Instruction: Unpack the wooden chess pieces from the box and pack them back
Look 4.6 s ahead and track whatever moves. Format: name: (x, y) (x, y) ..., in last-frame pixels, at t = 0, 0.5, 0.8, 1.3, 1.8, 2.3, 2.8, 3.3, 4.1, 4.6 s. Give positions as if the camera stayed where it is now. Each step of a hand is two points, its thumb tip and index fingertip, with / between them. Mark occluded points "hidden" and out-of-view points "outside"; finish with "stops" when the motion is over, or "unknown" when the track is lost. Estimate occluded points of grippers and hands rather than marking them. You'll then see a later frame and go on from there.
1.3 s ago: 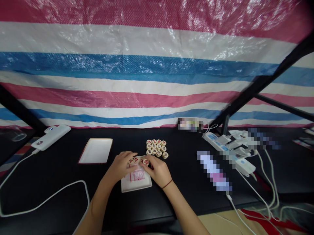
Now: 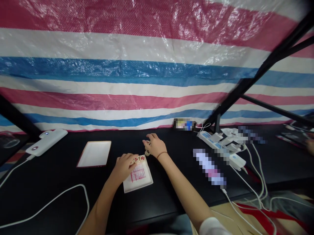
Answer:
round wooden chess piece, red character: hidden hidden hidden (133, 156) (130, 166) (128, 171) (127, 170) stops
round wooden chess piece, red character: (152, 142) (152, 142) (152, 142) (152, 142) (152, 142) (152, 142) (152, 142) (152, 142) (146, 146) (141, 148)
left hand: (134, 163)/(138, 157) (136, 164)/(139, 158) (138, 163)/(140, 153) (132, 158)/(135, 153) (130, 174)/(131, 174) (122, 159)/(126, 154) (124, 159)/(128, 160) (124, 159)/(128, 158) (130, 165)/(131, 157) (129, 169)/(133, 159)
right hand: (144, 141)/(146, 138) (145, 144)/(145, 142) (145, 139)/(145, 136) (134, 155)/(134, 148) (139, 156)/(140, 154) (132, 176)/(130, 176) (132, 173)/(129, 171) (141, 162)/(139, 162) (150, 142)/(151, 140) (141, 148)/(141, 142)

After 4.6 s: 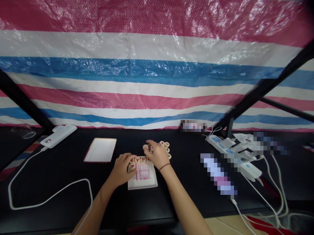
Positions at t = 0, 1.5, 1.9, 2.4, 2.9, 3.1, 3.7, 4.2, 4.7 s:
round wooden chess piece, red character: (146, 148) (148, 151) (140, 166) stops
left hand: (133, 168)/(137, 158) (141, 172)/(140, 174) (137, 170)/(141, 159) (134, 169)/(138, 155) (133, 169)/(139, 155) (134, 169)/(139, 155) (138, 170)/(139, 153) (141, 168)/(144, 154) (141, 167)/(143, 152)
right hand: (146, 147)/(146, 142) (147, 151)/(147, 148) (144, 172)/(142, 170) (141, 173)/(136, 173) (141, 170)/(137, 169) (140, 170)/(137, 169) (145, 167)/(141, 162) (159, 143)/(160, 142) (160, 141)/(160, 140)

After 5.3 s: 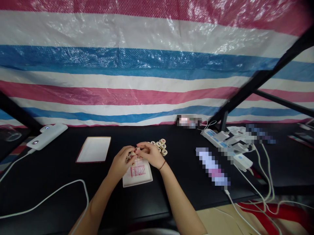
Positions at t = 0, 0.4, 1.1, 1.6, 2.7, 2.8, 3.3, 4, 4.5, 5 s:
round wooden chess piece, red character: (135, 151) (139, 155) (147, 161) (140, 165) (138, 160) stops
round wooden chess piece, red character: (162, 142) (162, 142) (162, 142) (162, 142) (162, 142) (161, 143) (154, 146) (142, 151) (149, 147) (155, 143)
left hand: (134, 154)/(135, 151) (140, 164)/(138, 164) (139, 166)/(140, 165) (134, 167)/(140, 154) (138, 166)/(139, 153) (141, 167)/(140, 152) (140, 164)/(141, 152) (141, 158)/(143, 151) (137, 156)/(138, 154) (145, 166)/(145, 167)
right hand: (137, 151)/(137, 146) (147, 144)/(148, 141) (148, 165)/(145, 159) (143, 170)/(140, 168) (145, 161)/(143, 157) (158, 145)/(157, 143) (159, 140)/(163, 140) (141, 153)/(143, 150) (148, 149)/(150, 147) (153, 146)/(155, 142)

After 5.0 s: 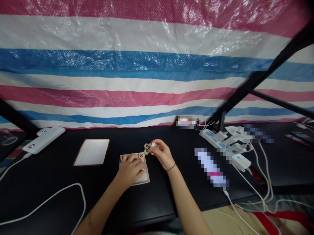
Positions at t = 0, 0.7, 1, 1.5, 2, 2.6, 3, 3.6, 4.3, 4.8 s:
round wooden chess piece, red character: (153, 145) (144, 165) (142, 163) (141, 160) stops
round wooden chess piece, black character: (147, 146) (147, 146) (147, 146) (147, 146) (147, 146) (147, 146) (147, 146) (141, 150) (132, 157) (136, 157)
left hand: (144, 169)/(143, 170) (139, 165)/(141, 155) (135, 165)/(136, 153) (136, 163)/(137, 153) (136, 164)/(137, 152) (135, 164)/(137, 151) (127, 165)/(132, 151) (128, 165)/(132, 151) (129, 161)/(132, 152) (124, 169)/(124, 167)
right hand: (151, 148)/(153, 143) (145, 168)/(143, 166) (144, 167)/(140, 165) (142, 162)/(140, 161) (143, 163)/(141, 161) (143, 164)/(142, 161) (146, 159)/(146, 158) (144, 147)/(145, 144) (131, 158)/(132, 148) (135, 156)/(137, 150)

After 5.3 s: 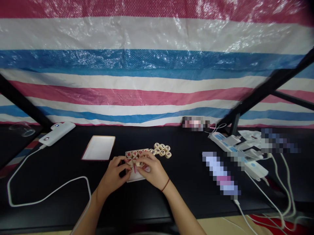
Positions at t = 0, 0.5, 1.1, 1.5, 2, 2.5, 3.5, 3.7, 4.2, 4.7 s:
round wooden chess piece, black character: (138, 164) (129, 169) (129, 167) (129, 167) (129, 167) (129, 167) (129, 167) (129, 167) (129, 167) hidden
round wooden chess piece, black character: (157, 146) (157, 146) (149, 151) (142, 155) (132, 161) (142, 150) (142, 166) (140, 166) (137, 167) (136, 167)
left hand: (129, 170)/(130, 171) (125, 164)/(127, 162) (126, 165)/(128, 162) (125, 164)/(126, 158) (131, 167)/(133, 158) (126, 164)/(126, 162) (137, 169)/(137, 171) (135, 169)/(135, 169) (131, 168)/(132, 167) (130, 169)/(134, 169)
right hand: (138, 167)/(136, 164) (132, 173)/(130, 172) (156, 144)/(157, 141) (155, 146)/(155, 143) (130, 165)/(130, 156) (141, 153)/(142, 149) (143, 171)/(139, 165) (141, 170)/(139, 169) (141, 171)/(136, 169) (139, 170)/(137, 168)

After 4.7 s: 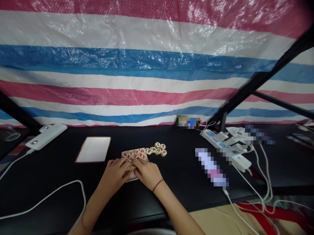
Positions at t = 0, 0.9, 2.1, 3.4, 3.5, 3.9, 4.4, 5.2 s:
round wooden chess piece, black character: (158, 145) hidden (145, 146) (140, 167) (140, 167) (138, 164) (139, 164) hidden
left hand: (127, 169)/(130, 169) (128, 158)/(130, 158) (135, 163)/(136, 162) (134, 166)/(139, 158) (134, 167)/(139, 155) (134, 169)/(140, 155) (134, 168)/(139, 156) (141, 160)/(145, 152)
right hand: (136, 170)/(133, 167) (154, 144)/(155, 141) (143, 145)/(144, 144) (138, 171)/(139, 169) (140, 171)/(139, 169) (141, 169)/(139, 165) (161, 143)/(164, 142) (142, 159)/(142, 152)

